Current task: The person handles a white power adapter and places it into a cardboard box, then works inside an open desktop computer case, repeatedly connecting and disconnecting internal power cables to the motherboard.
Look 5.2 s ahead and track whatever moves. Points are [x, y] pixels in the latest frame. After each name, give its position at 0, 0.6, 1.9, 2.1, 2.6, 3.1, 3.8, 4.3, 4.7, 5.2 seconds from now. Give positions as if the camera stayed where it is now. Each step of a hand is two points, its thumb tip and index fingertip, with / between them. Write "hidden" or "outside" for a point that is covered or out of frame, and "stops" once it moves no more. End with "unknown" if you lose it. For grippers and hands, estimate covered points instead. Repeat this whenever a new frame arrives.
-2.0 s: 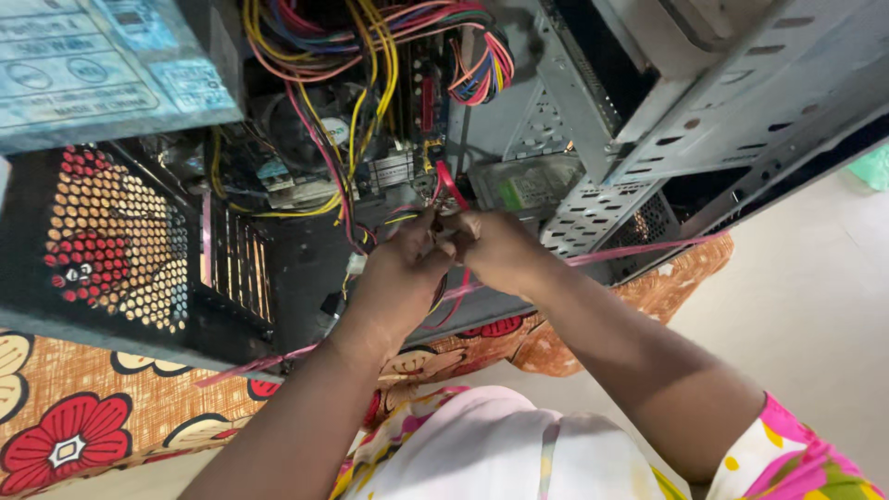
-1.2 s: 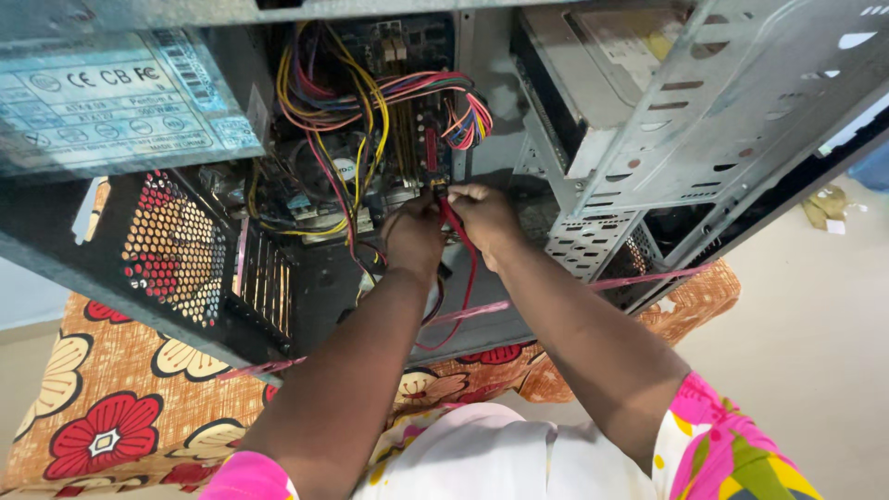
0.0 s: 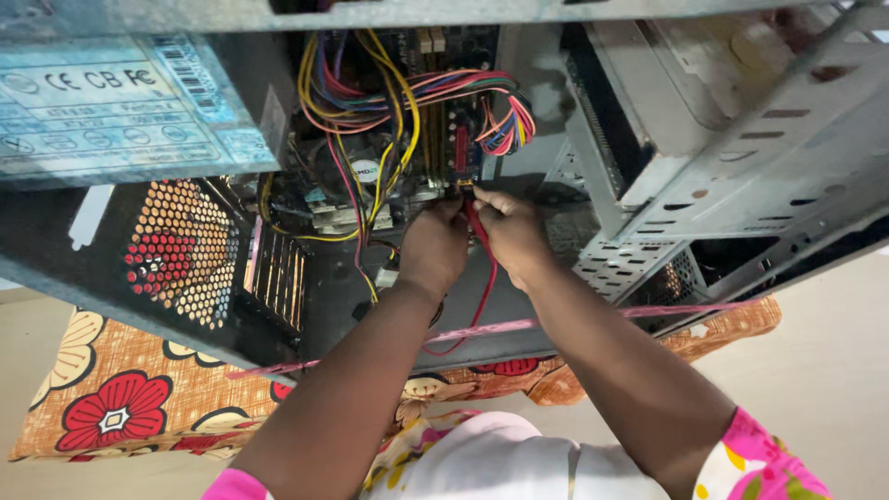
red SATA data cable: [493, 271] [492, 270] [491, 278] [489, 280] [487, 268] [500, 282] [499, 298] [508, 304] [508, 279] [500, 273]
left hand: [460, 211]/[465, 197] [472, 221]/[455, 186] [463, 226]/[464, 200] [463, 221]/[464, 194] [467, 218]/[465, 199] [472, 243]/[473, 226] [480, 305]/[483, 287] [481, 248]/[475, 230] [473, 222]/[473, 206] [468, 214]/[476, 200]
right hand: [477, 203]/[471, 190] [478, 207]/[469, 193] [476, 210]/[471, 195] [476, 211]/[472, 196] [479, 210]/[473, 200] [493, 241]/[490, 228] [507, 303]/[514, 290] [497, 254]/[491, 236] [486, 211]/[485, 204] [481, 201]/[477, 199]

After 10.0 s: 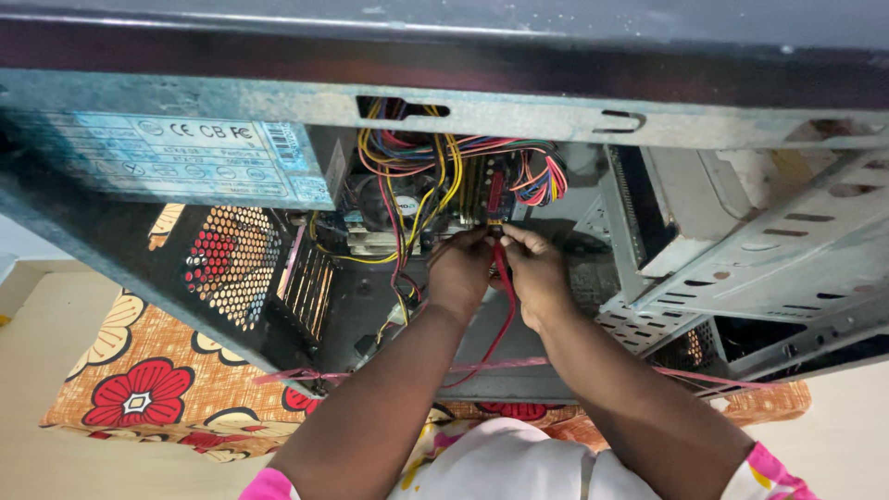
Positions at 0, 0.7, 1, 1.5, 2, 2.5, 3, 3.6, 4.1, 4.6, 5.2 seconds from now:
red SATA data cable: [513, 306] [510, 305] [512, 308] [506, 314] [503, 316] [502, 318] [506, 316] [524, 355] [537, 326] [553, 369] [527, 318]
left hand: [488, 237]/[486, 226] [486, 241]/[488, 231] [490, 243]/[490, 231] [490, 238]/[489, 225] [488, 246]/[490, 234] [488, 249]/[489, 235] [491, 253]/[494, 239] [519, 315]/[522, 291] [532, 345]/[527, 323] [532, 368]/[536, 356] [498, 256]/[504, 247]
right hand: [506, 239]/[498, 229] [506, 241]/[497, 233] [507, 241]/[499, 230] [503, 247]/[495, 233] [505, 249]/[497, 231] [505, 249]/[496, 232] [504, 255]/[498, 234] [536, 311]/[527, 289] [547, 336]/[541, 314] [563, 366]/[562, 356] [511, 255]/[508, 237]

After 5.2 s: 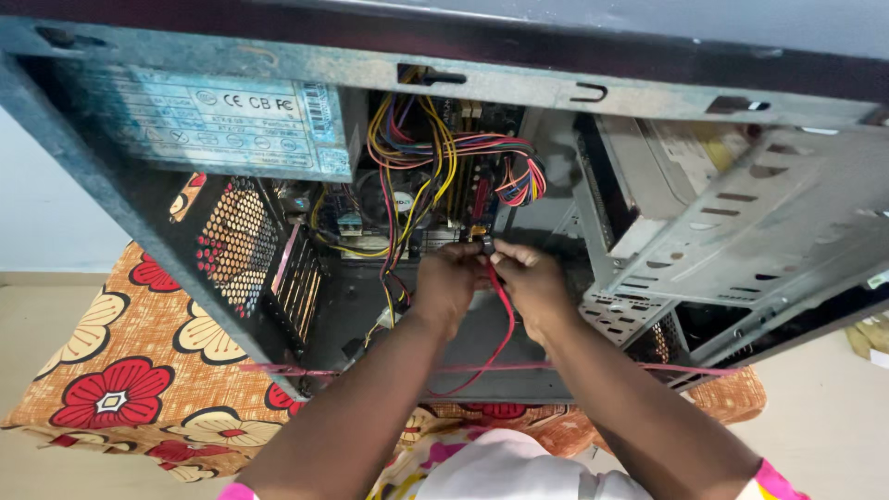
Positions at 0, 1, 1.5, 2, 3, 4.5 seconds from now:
red SATA data cable: [510, 317] [494, 307] stops
left hand: [482, 258]/[487, 250] [477, 254]/[480, 241] [471, 253]/[469, 239] stops

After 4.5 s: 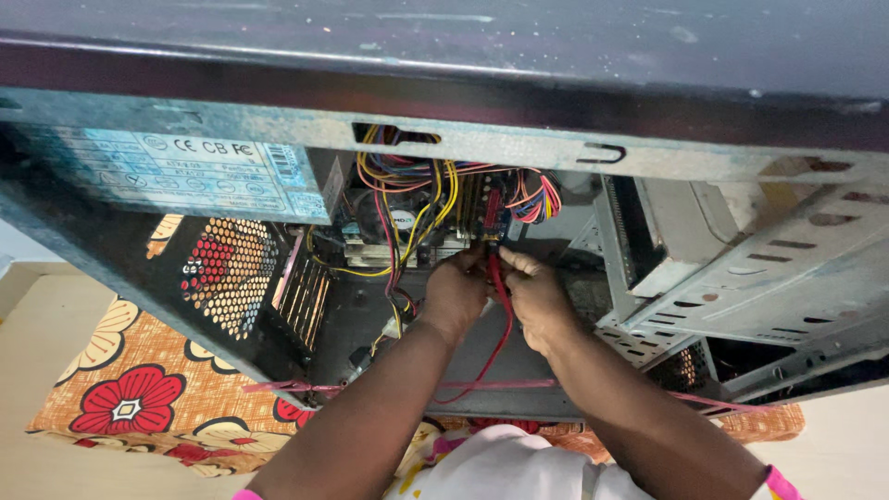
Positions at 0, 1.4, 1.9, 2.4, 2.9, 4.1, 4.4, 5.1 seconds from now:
red SATA data cable: [508, 319] [500, 339] [506, 342] [521, 380] [534, 413] [529, 486] [526, 454] [522, 402]
left hand: [484, 270]/[488, 249] [490, 274]/[490, 258] [492, 283]/[497, 265] [506, 333]/[502, 300] [524, 448]/[509, 412] outside/[512, 463] outside [515, 433]/[499, 395]
right hand: [505, 273]/[494, 251] [516, 296]/[501, 260] [511, 294]/[499, 266] [528, 331]/[519, 301] [571, 430]/[559, 392] [588, 481]/[566, 442] outside [545, 432]/[549, 374]

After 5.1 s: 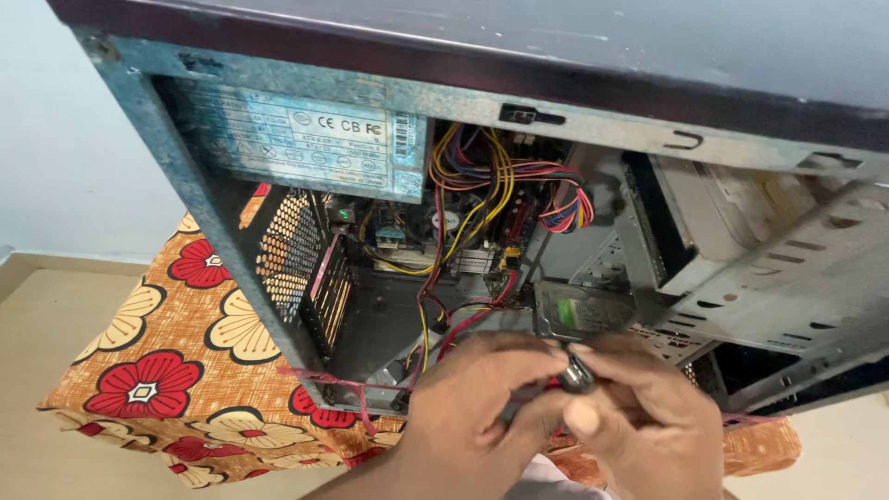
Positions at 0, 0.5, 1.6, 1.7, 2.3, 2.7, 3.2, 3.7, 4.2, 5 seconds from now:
red SATA data cable: [567, 378] [574, 378] [572, 395] [569, 395] [585, 413] [611, 448] [602, 423] [561, 446] [588, 455] [533, 360]
left hand: [565, 401]/[557, 361] [564, 397]/[561, 359] [562, 382]/[559, 345] [557, 380]/[557, 345] [562, 417]/[575, 374] [585, 462]/[594, 427] [579, 438]/[589, 392] [564, 412]/[575, 376] [578, 445]/[598, 411] [510, 285]/[506, 276]
right hand: [582, 411]/[585, 360] [593, 404]/[600, 365] [598, 401]/[608, 366] [595, 395]/[603, 356] [619, 408]/[631, 370] [652, 435]/[644, 396] [623, 446]/[636, 394] [612, 412]/[612, 376] [628, 451]/[644, 420] [519, 278]/[516, 278]

